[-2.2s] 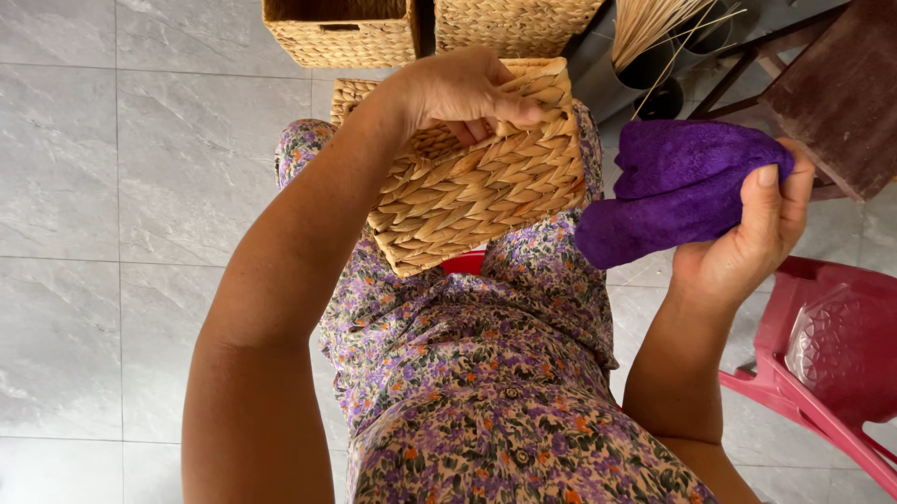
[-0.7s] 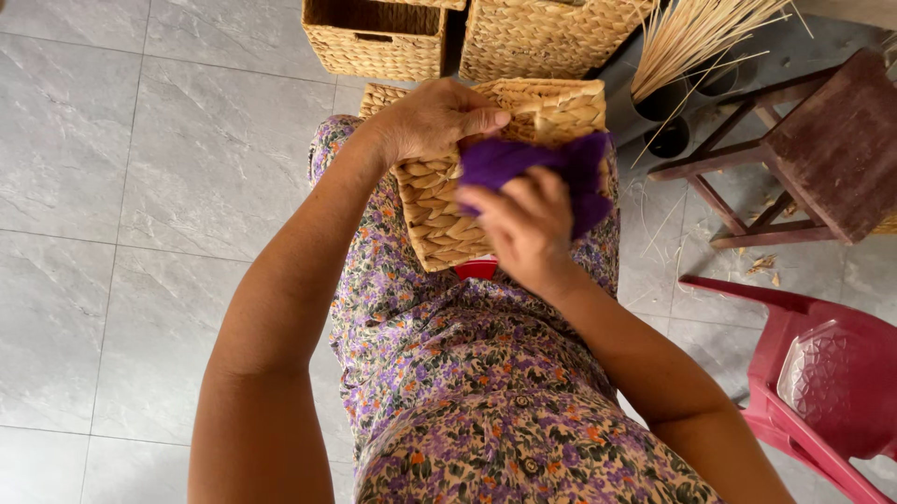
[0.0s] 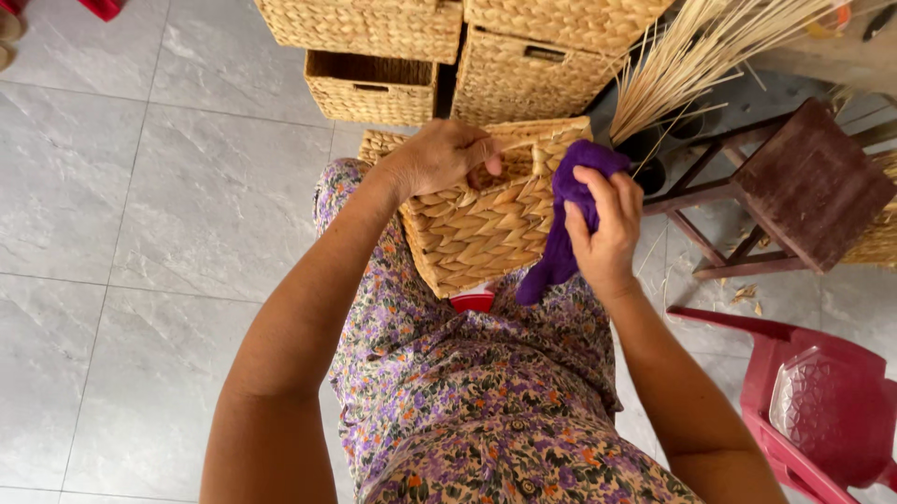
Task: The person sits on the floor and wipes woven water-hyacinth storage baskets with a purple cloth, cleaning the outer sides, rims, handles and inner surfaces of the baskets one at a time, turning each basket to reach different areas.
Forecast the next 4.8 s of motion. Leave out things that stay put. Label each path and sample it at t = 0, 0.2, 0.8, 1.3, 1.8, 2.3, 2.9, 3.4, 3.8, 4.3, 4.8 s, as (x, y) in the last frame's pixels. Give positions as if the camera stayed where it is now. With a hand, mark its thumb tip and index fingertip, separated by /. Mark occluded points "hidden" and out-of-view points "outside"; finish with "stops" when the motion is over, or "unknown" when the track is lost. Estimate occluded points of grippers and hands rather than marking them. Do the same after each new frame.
woven water-hyacinth basket: (498, 207) (493, 210) (500, 207) (497, 198) (498, 212) (509, 200) (489, 208) (476, 213) (518, 186) (491, 200) (484, 199)
purple cloth: (575, 207) (557, 218) (582, 203) (456, 248) (578, 206) (477, 248) (619, 231) (669, 222) (656, 240) (621, 179) (470, 196)
left hand: (502, 143)/(491, 171) (503, 146)/(491, 175) (503, 149)/(492, 172) (488, 153)/(486, 170) (497, 160)/(493, 174) (500, 164)/(499, 170) (572, 138)/(534, 153) (350, 142)/(355, 185) (343, 108)/(355, 149) (379, 156)/(396, 173) (379, 156)/(381, 179)
right hand: (566, 200)/(576, 174) (510, 232)/(504, 213) (566, 201)/(570, 178) (423, 303)/(401, 286) (566, 213)/(568, 192) (446, 295)/(432, 280) (647, 209)/(657, 180) (715, 194)/(725, 166) (685, 169)/(678, 151) (625, 150)/(631, 129) (426, 225)/(417, 195)

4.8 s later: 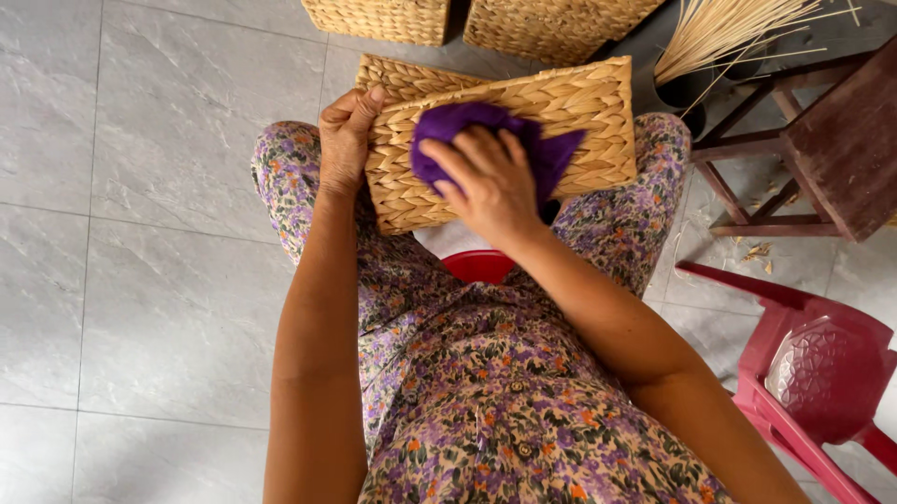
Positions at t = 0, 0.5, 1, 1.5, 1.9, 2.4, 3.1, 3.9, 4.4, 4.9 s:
purple cloth: (488, 146) (583, 126) (529, 120) (499, 151) (489, 172) (568, 145) (622, 81) (587, 140) (466, 149) (612, 80)
left hand: (382, 88)/(383, 116) (382, 79)/(395, 105) (380, 80)/(391, 110) (377, 71)/(388, 105) (374, 75)/(387, 106) (354, 65)/(385, 97) (348, 65)/(386, 96) (353, 69)/(385, 99) (329, 66)/(378, 95) (343, 68)/(381, 101)
right hand: (435, 177)/(426, 142) (529, 140)/(531, 111) (476, 139)/(474, 114) (437, 193)/(435, 167) (444, 223)/(434, 192) (504, 160)/(505, 137) (598, 91)/(609, 61) (540, 173)/(547, 142) (397, 191)/(390, 158) (586, 96)/(596, 59)

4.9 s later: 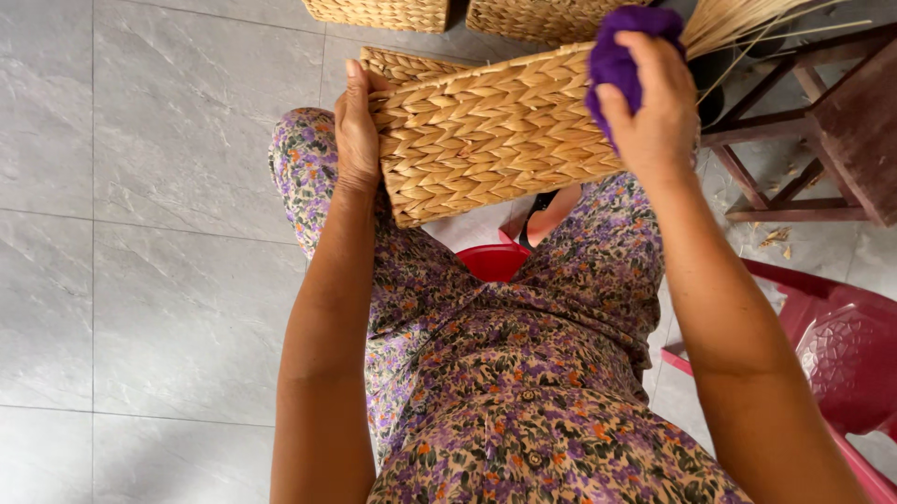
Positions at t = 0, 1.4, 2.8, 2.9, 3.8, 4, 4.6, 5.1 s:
woven water-hyacinth basket: (516, 130) (513, 131) (483, 127) (482, 128) (574, 83) (584, 106) (547, 145) (545, 139)
purple cloth: (631, 67) (490, 150) (606, 129) (651, 103) (742, 209) (731, 198) (479, 201) (619, 135)
left hand: (348, 64)/(388, 97) (346, 67)/(382, 100) (355, 75)/(360, 84) (361, 69)/(360, 50) (563, 20)/(537, 58) (462, 54)/(461, 77) (433, 94)/(445, 135) (433, 88)/(432, 132)
right hand: (602, 85)/(614, 45) (411, 190)/(404, 168) (542, 164)/(549, 134) (616, 133)/(626, 103) (788, 214)/(784, 179) (771, 200)/(777, 164) (416, 275)/(396, 249) (581, 166)/(598, 134)

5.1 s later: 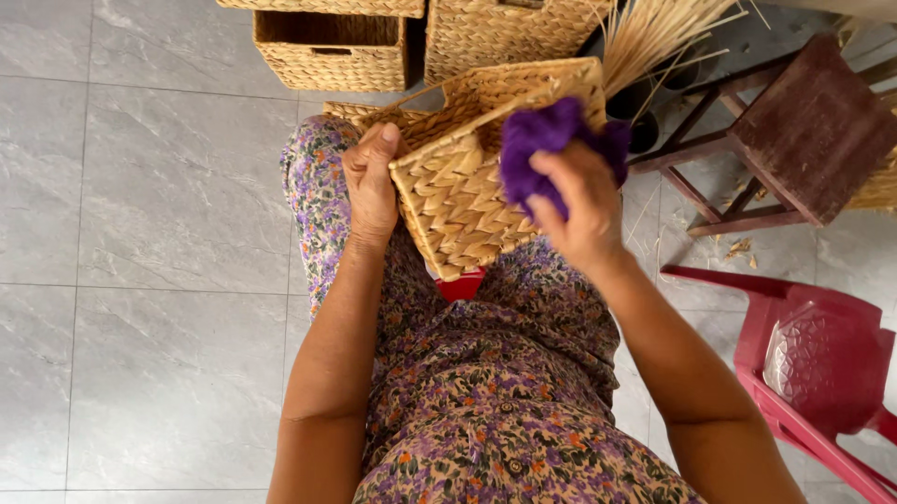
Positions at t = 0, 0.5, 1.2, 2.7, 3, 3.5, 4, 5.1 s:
purple cloth: (558, 154) (464, 222) (580, 156) (498, 223) (599, 165) (432, 243) (595, 158) (558, 179)
left hand: (392, 128)/(396, 168) (358, 122)/(369, 175) (383, 140)/(385, 167) (390, 136)/(395, 159) (399, 140)/(393, 163) (376, 139)/(380, 174) (395, 136)/(396, 166) (389, 134)/(396, 163)
right hand: (530, 185)/(538, 155) (420, 288)/(410, 261) (567, 192)/(577, 169) (470, 268)/(469, 247) (581, 193)/(601, 166) (408, 307)/(382, 283) (577, 189)/(596, 164) (521, 221)/(528, 196)

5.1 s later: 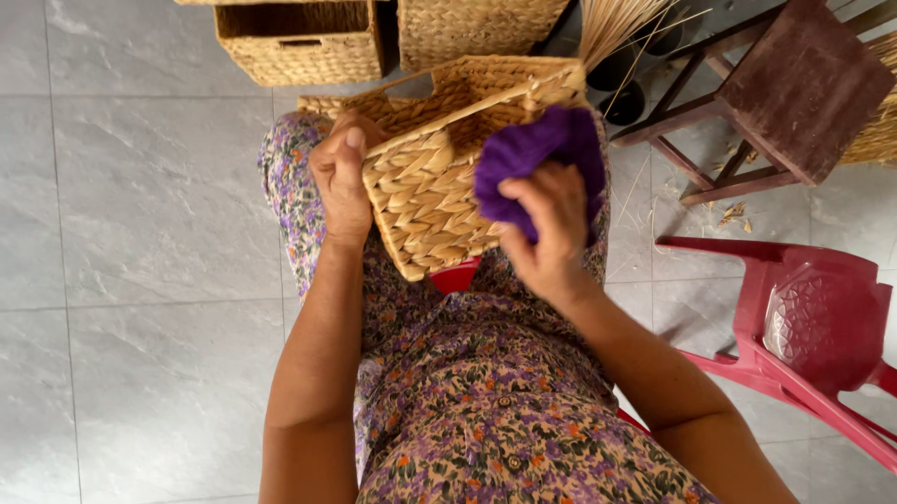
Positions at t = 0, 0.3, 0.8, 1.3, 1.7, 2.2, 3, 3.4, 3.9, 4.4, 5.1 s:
woven water-hyacinth basket: (474, 162) (471, 158) (472, 163) (471, 155) (481, 160) (471, 152) (452, 166) (432, 163) (462, 167) (461, 169) (468, 172)
purple cloth: (540, 165) (428, 217) (570, 128) (425, 222) (583, 138) (428, 244) (641, 179) (644, 181) (625, 183) (520, 120) (577, 137)
left hand: (359, 132)/(371, 161) (341, 131)/(361, 163) (361, 133)/(369, 162) (342, 134)/(365, 163) (370, 129)/(379, 156) (338, 139)/(368, 155) (545, 94)/(514, 90) (291, 80)/(300, 155) (279, 91)/(304, 124) (318, 98)/(338, 126) (325, 98)/(348, 121)
right hand: (505, 212)/(510, 185) (398, 296)/(367, 271) (557, 159)/(574, 130) (406, 297)/(377, 283) (569, 177)/(578, 152) (409, 310)/(385, 291) (641, 169)/(673, 132) (653, 166)/(677, 130) (639, 149)/(639, 123) (521, 161)/(539, 120) (550, 165)/(566, 135)

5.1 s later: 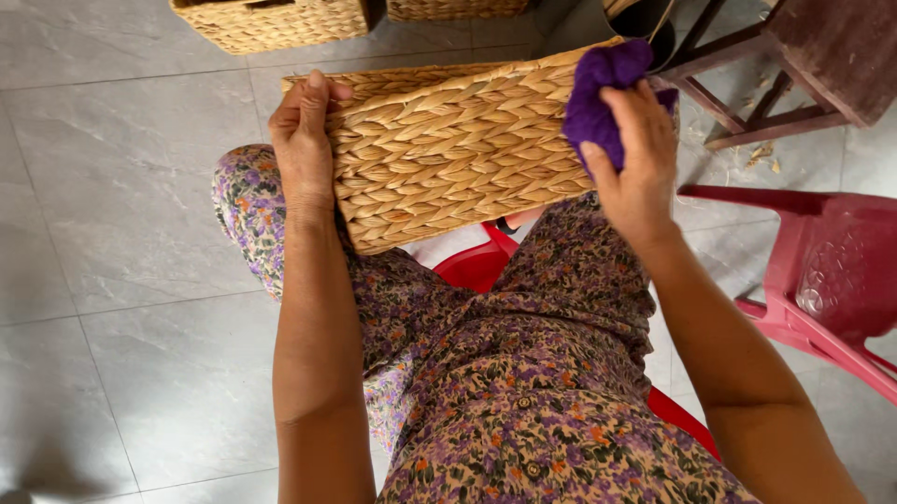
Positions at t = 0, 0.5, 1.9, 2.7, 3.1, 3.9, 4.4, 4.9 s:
woven water-hyacinth basket: (484, 146) (472, 140) (454, 161) (450, 163) (447, 150) (470, 148) (471, 138) (475, 142)
purple cloth: (610, 101) (398, 200) (651, 127) (645, 127) (603, 152) (598, 141) (386, 194) (560, 128)
left hand: (315, 76)/(344, 98) (312, 88)/(336, 97) (556, 102)/(534, 125) (599, 70)/(562, 102) (371, 63)/(368, 103) (329, 67)/(365, 93) (307, 53)/(359, 87) (319, 60)/(369, 87)
right hand: (578, 135)/(597, 99) (384, 273)/(348, 250) (702, 139)/(675, 105) (690, 135)/(662, 99) (632, 173)/(618, 137) (572, 187)/(579, 145) (375, 269)/(327, 232) (519, 163)/(529, 118)

